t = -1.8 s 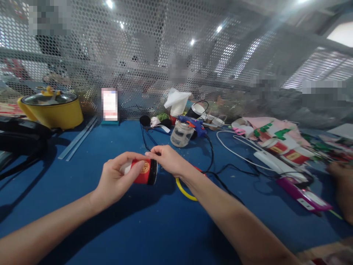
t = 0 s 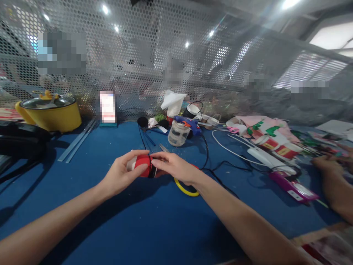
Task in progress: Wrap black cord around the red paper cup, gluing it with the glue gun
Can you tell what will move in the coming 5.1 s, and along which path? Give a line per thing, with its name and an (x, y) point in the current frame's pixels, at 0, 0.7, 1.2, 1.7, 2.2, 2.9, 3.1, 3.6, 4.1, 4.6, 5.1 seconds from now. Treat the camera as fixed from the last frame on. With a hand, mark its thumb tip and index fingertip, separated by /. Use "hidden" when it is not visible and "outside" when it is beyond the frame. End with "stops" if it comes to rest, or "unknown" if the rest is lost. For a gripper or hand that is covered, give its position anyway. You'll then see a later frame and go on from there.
red paper cup: (142, 166) (142, 172) (135, 173) stops
blue hot glue gun: (189, 124) (192, 126) (197, 122) (180, 148) (178, 155) (168, 171) (166, 174) (166, 179) (167, 176) (168, 175) (168, 169)
black cord: (149, 157) (146, 153) (138, 155) (140, 156) (142, 156) (138, 154) stops
left hand: (147, 164)/(149, 154) (150, 162)/(149, 162) (143, 165)/(141, 165) (144, 165)/(143, 165) (144, 165)/(145, 165) (140, 162)/(143, 161) (140, 161)/(141, 161) (139, 160)/(141, 161) (141, 161)/(142, 162) stops
right hand: (151, 161)/(147, 156) (189, 119)/(193, 128) (187, 133)/(186, 130) (173, 162)/(167, 161) (170, 165)/(167, 168) (164, 182)/(171, 189) (164, 182)/(170, 189) (166, 184)/(169, 188) (167, 183)/(171, 188) (168, 184)/(172, 189) (167, 178)/(176, 187)

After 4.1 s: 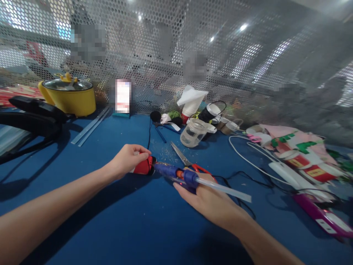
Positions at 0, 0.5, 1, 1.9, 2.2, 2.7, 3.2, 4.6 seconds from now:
blue hot glue gun: (179, 175) (180, 175) (180, 168) (181, 171) (181, 173) (180, 177) (180, 179) (185, 170)

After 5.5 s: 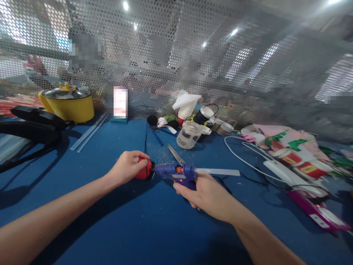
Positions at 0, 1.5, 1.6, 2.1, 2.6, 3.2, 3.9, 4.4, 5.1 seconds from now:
red paper cup: (142, 170) (144, 161) (146, 162) (146, 163) (147, 168) (150, 166) (147, 165) (141, 158) (143, 160)
blue hot glue gun: (179, 173) (203, 126) stops
black cord: (146, 150) (145, 142) (147, 143) (158, 149) (159, 153) (159, 154) (156, 155) (150, 149) (151, 152)
left hand: (149, 161)/(150, 161) (149, 153)/(151, 152) (150, 155)/(152, 153) (152, 156)/(153, 150) (154, 159)/(154, 154) (155, 162)/(156, 157) (155, 156)/(153, 151) (144, 146)/(144, 143) (147, 149)/(146, 146)
right hand: (175, 184)/(182, 195) (183, 127)/(180, 140) (164, 134)/(160, 149) (156, 138)/(155, 141) (157, 138)/(157, 144) (154, 142)/(157, 150) (151, 146)/(152, 152) (153, 160)/(154, 161) (153, 164)/(156, 167)

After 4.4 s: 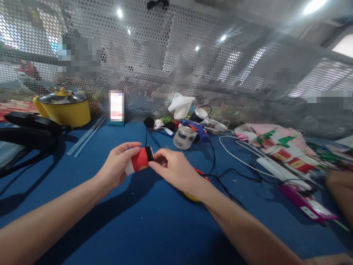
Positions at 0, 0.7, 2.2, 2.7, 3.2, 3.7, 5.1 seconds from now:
red paper cup: (139, 160) (141, 162) (148, 172) (153, 178) (150, 175) (146, 171) (144, 172)
blue hot glue gun: (197, 128) (197, 128) (197, 128) (197, 128) (197, 128) (197, 126) (178, 174)
black cord: (148, 151) (148, 154) (157, 162) (154, 153) (149, 153) (146, 149) (146, 152)
left hand: (142, 148)/(141, 145) (145, 151)/(144, 148) (154, 160)/(153, 153) (157, 170)/(161, 167) (155, 166)/(154, 170) (151, 162)/(151, 164) (148, 160)/(147, 164)
right hand: (151, 162)/(152, 163) (151, 166)/(154, 169) (160, 166)/(163, 172) (165, 156)/(152, 156) (202, 122)/(199, 124) (193, 128)/(194, 132) (175, 181)/(177, 191)

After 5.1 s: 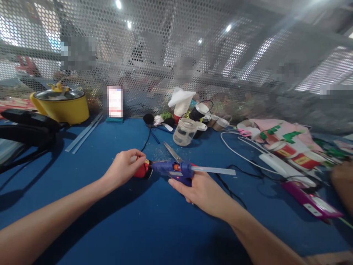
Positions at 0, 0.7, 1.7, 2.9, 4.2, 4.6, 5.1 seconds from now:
blue hot glue gun: (175, 171) (175, 172) (175, 175) (176, 166) (174, 177) (177, 168) (179, 154)
right hand: (172, 178)/(174, 188) (171, 180)/(175, 192) (170, 183)/(170, 184) (172, 175)/(179, 187) (171, 186)/(174, 194) (173, 177)/(175, 187) (173, 165)/(176, 165)

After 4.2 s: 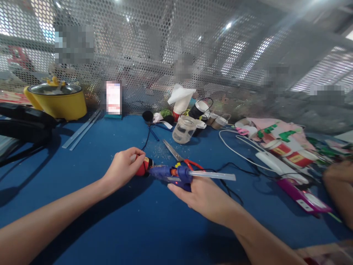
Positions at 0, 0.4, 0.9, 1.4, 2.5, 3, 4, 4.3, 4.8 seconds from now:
red paper cup: (141, 166) (142, 168) (143, 167) (143, 165) (148, 164) stops
blue hot glue gun: (174, 174) (177, 165) (179, 151) (195, 119) stops
black cord: (144, 147) (144, 148) (142, 147) (142, 145) (155, 151) (161, 150) stops
left hand: (145, 155)/(145, 158) (145, 157)/(146, 159) (145, 157)/(146, 158) (146, 155)/(146, 155) (151, 156)/(152, 151) (153, 154)/(151, 152) (151, 159)/(152, 156) stops
right hand: (170, 183)/(174, 191) (173, 174)/(175, 184) (173, 162)/(176, 162) (190, 117)/(190, 122) (155, 137)/(153, 141) (164, 130)/(163, 136) (157, 137)/(159, 145) stops

